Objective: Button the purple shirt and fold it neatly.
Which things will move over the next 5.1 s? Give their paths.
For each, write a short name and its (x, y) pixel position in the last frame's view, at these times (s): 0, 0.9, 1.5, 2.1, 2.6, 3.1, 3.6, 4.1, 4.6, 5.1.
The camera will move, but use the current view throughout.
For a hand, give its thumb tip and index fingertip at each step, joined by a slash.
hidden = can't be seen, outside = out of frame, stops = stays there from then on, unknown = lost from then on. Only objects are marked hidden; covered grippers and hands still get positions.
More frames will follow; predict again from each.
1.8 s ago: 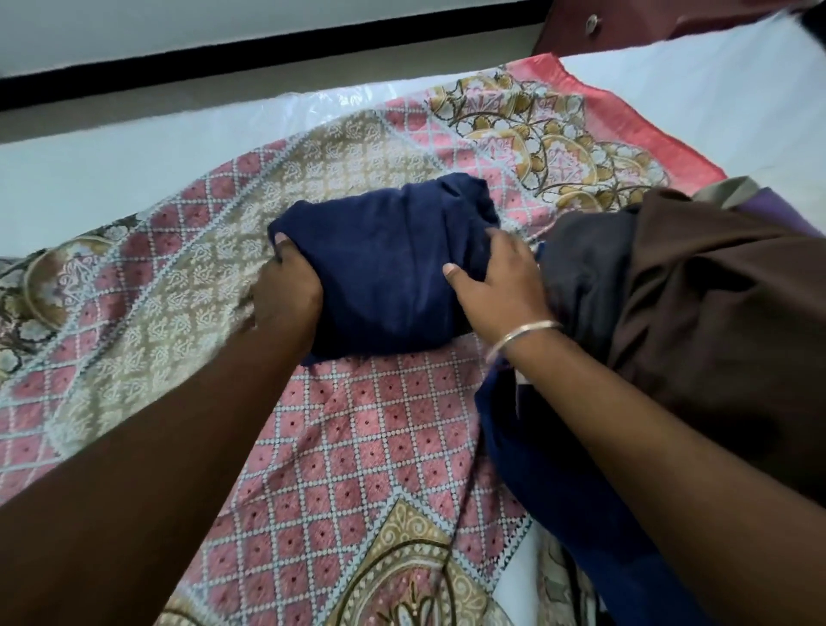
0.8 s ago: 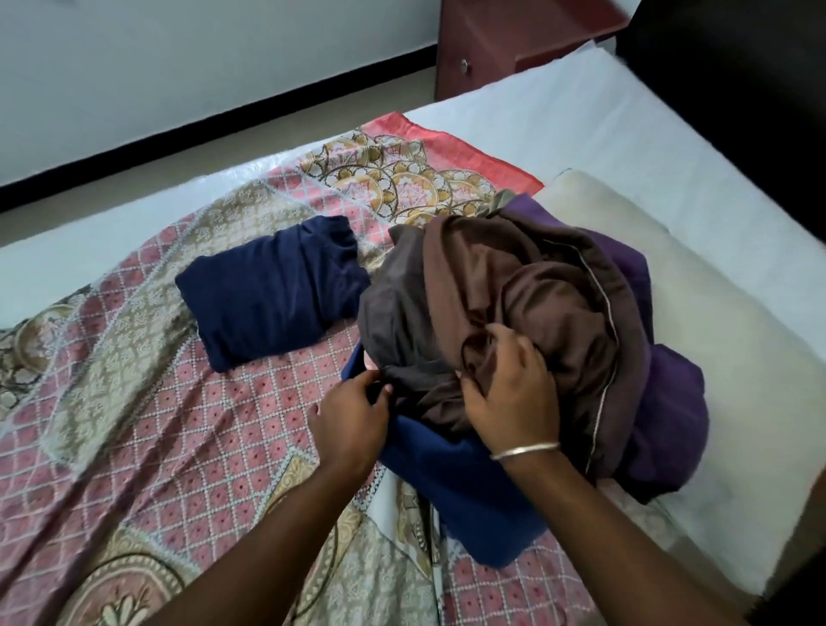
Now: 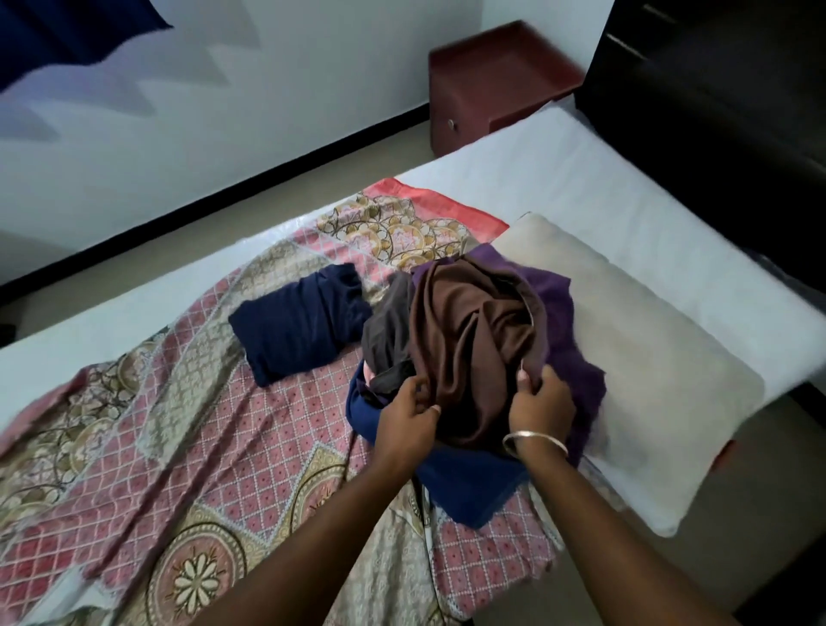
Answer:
purple button-up shirt with brown lining: (490, 342) (138, 590) hidden hidden hidden hidden hidden hidden outside (256, 562)

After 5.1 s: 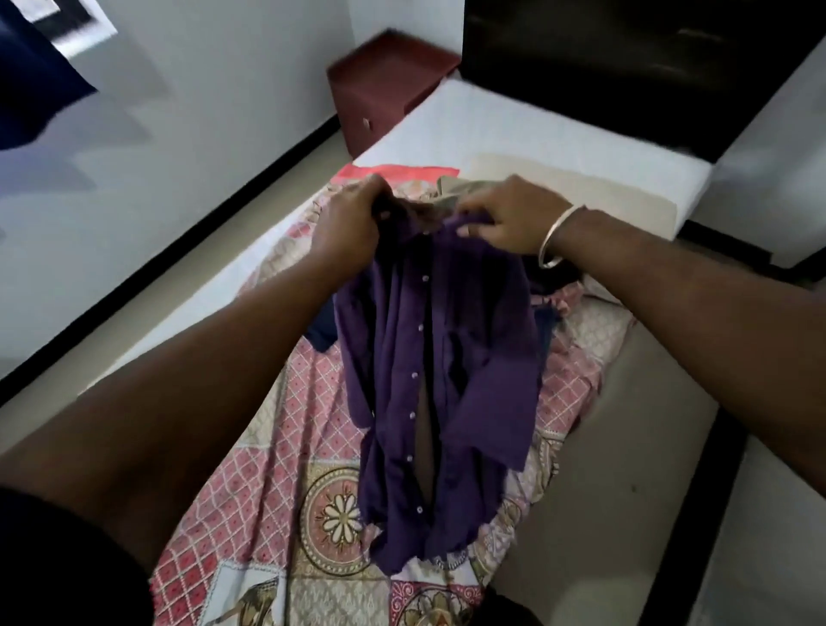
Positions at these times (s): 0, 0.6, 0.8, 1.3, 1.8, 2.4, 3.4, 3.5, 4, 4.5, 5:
purple button-up shirt with brown lining: (436, 374) (437, 355) (435, 361) (439, 366) (433, 384) (416, 392) (404, 420) stops
left hand: (378, 215)/(387, 197) (435, 389)/(430, 363) (432, 394)/(427, 367) (434, 397)/(429, 367) (431, 391)/(429, 362) (418, 424)/(403, 407) (418, 428)/(397, 409) (418, 442)/(395, 436) (403, 460)/(400, 455) (410, 459)/(407, 463) (398, 450)/(400, 453)
right hand: (459, 233)/(453, 222) (413, 453)/(431, 415) (410, 450)/(432, 413) (408, 447)/(434, 409) (405, 450)/(433, 409) (388, 466)/(402, 474) (391, 521)/(390, 544) (398, 518)/(401, 535) (388, 520)/(394, 519) (389, 500)/(393, 512) (393, 494)/(404, 486)

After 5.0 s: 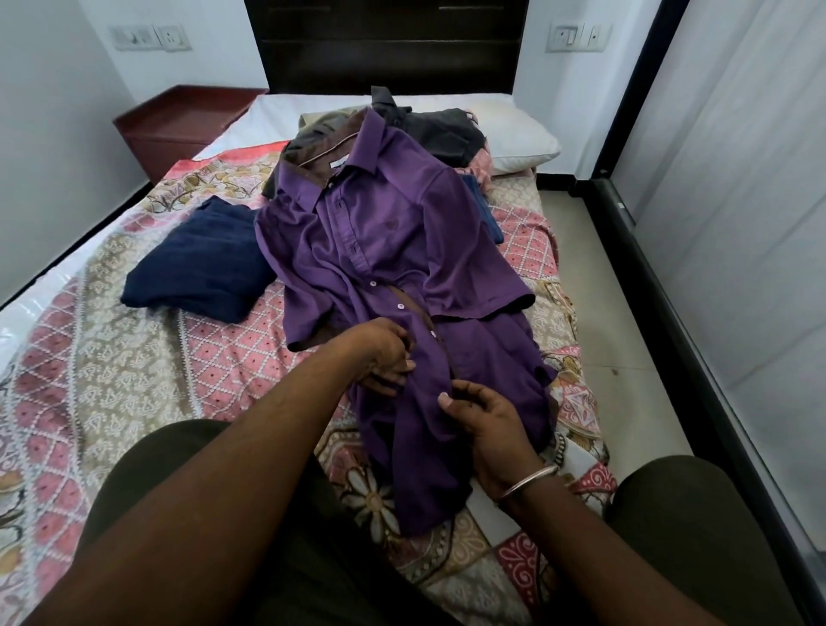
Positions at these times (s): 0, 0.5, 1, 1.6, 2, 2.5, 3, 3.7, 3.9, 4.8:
left hand: (409, 360)/(414, 356) (386, 370)/(378, 358) (462, 362)/(442, 368) (480, 372)/(480, 377) (462, 384)/(453, 391) (418, 365)/(413, 364) (437, 406)/(418, 390) (437, 394)/(411, 393) (438, 372)/(426, 377) (459, 374)/(456, 367)
right hand: (437, 402)/(444, 387) (429, 476)/(441, 453) (486, 437)/(508, 419) (496, 427)/(491, 397) (480, 483)/(487, 467) (453, 366)/(468, 371) (448, 416)/(455, 405) (466, 389)/(466, 389) (475, 377)/(475, 372) (470, 368)/(469, 365)

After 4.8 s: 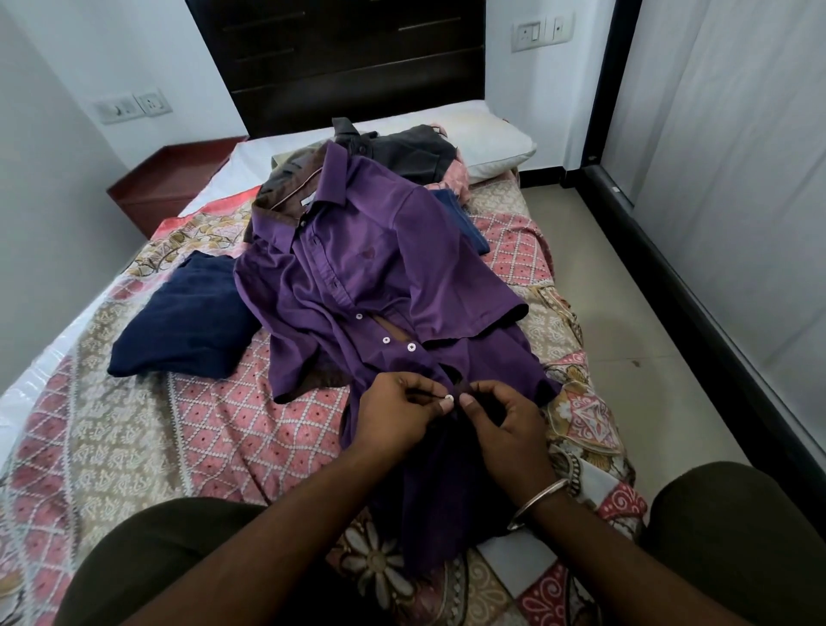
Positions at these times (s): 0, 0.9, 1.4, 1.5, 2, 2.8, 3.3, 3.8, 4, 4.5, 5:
left hand: (453, 404)/(447, 397) (449, 405)/(447, 400) (448, 399)/(444, 399) (446, 397)/(444, 398) (453, 395)/(448, 395) (466, 406)/(455, 402) (462, 407)/(451, 394) (453, 402)/(451, 397) (457, 399)/(457, 398) (447, 407)/(456, 407) (449, 415)/(441, 420)
right hand: (463, 395)/(461, 393) (454, 405)/(457, 396) (456, 403)/(448, 397) (462, 398)/(447, 399) (452, 409)/(445, 398) (455, 411)/(455, 396) (458, 396)/(455, 397) (462, 399)/(461, 398) (461, 398)/(461, 396) (459, 403)/(456, 399) (439, 472)/(461, 448)

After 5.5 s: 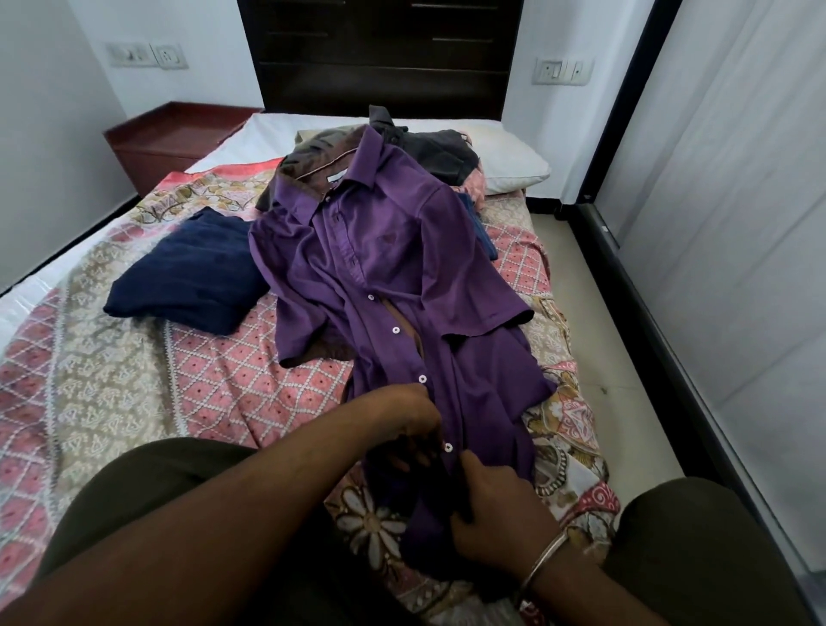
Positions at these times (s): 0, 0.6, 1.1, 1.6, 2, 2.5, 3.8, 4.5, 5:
left hand: (442, 447)/(437, 454) (414, 372)/(426, 357) (412, 374)/(395, 374) (423, 367)/(423, 367) (410, 369)/(412, 371) (433, 360)/(435, 358) (435, 361)/(434, 359) (435, 356)/(433, 361) (437, 361)/(432, 353)
right hand: (445, 505)/(455, 472) (423, 398)/(445, 393) (418, 363)/(434, 357) (438, 363)/(439, 365) (435, 378)/(443, 367) (446, 353)/(450, 350) (445, 364)/(445, 346) (444, 365)/(443, 355) (435, 372)/(440, 359)

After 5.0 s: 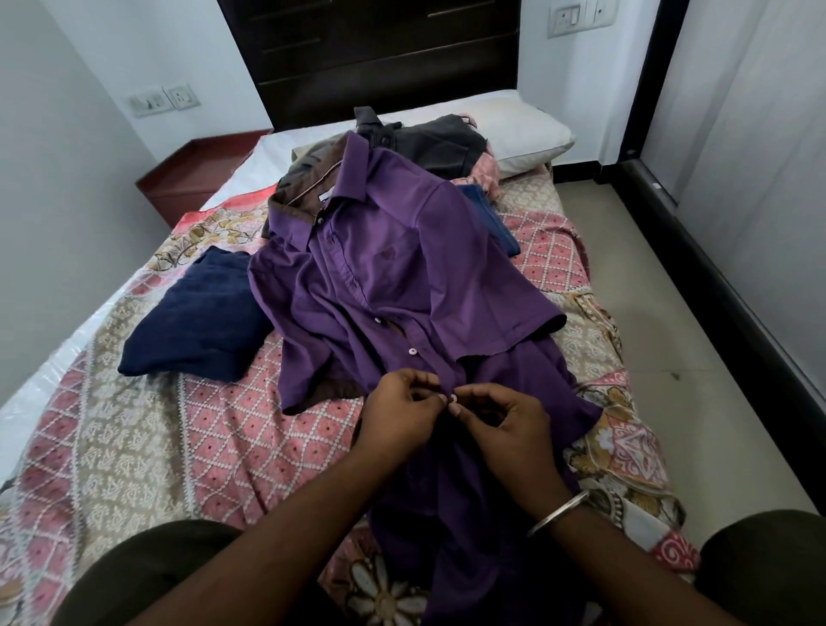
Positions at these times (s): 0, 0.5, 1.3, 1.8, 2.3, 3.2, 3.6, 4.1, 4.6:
purple button-up shirt with brown lining: (418, 336) (419, 336) (408, 375) (399, 372) (409, 366) stops
left hand: (450, 395)/(445, 384) (446, 412)/(447, 403) (435, 489)/(443, 511) (403, 405)/(393, 407) (421, 431)/(405, 415) (433, 412)/(429, 420) (423, 396)/(427, 406) (419, 397)/(429, 406) (431, 395)/(430, 398)
right hand: (450, 408)/(454, 392) (456, 408)/(453, 403) (449, 543)/(451, 502) (418, 411)/(429, 417) (442, 424)/(438, 416) (438, 411)/(435, 411) (448, 391)/(450, 383) (438, 400)/(427, 389) (436, 406)/(430, 389)

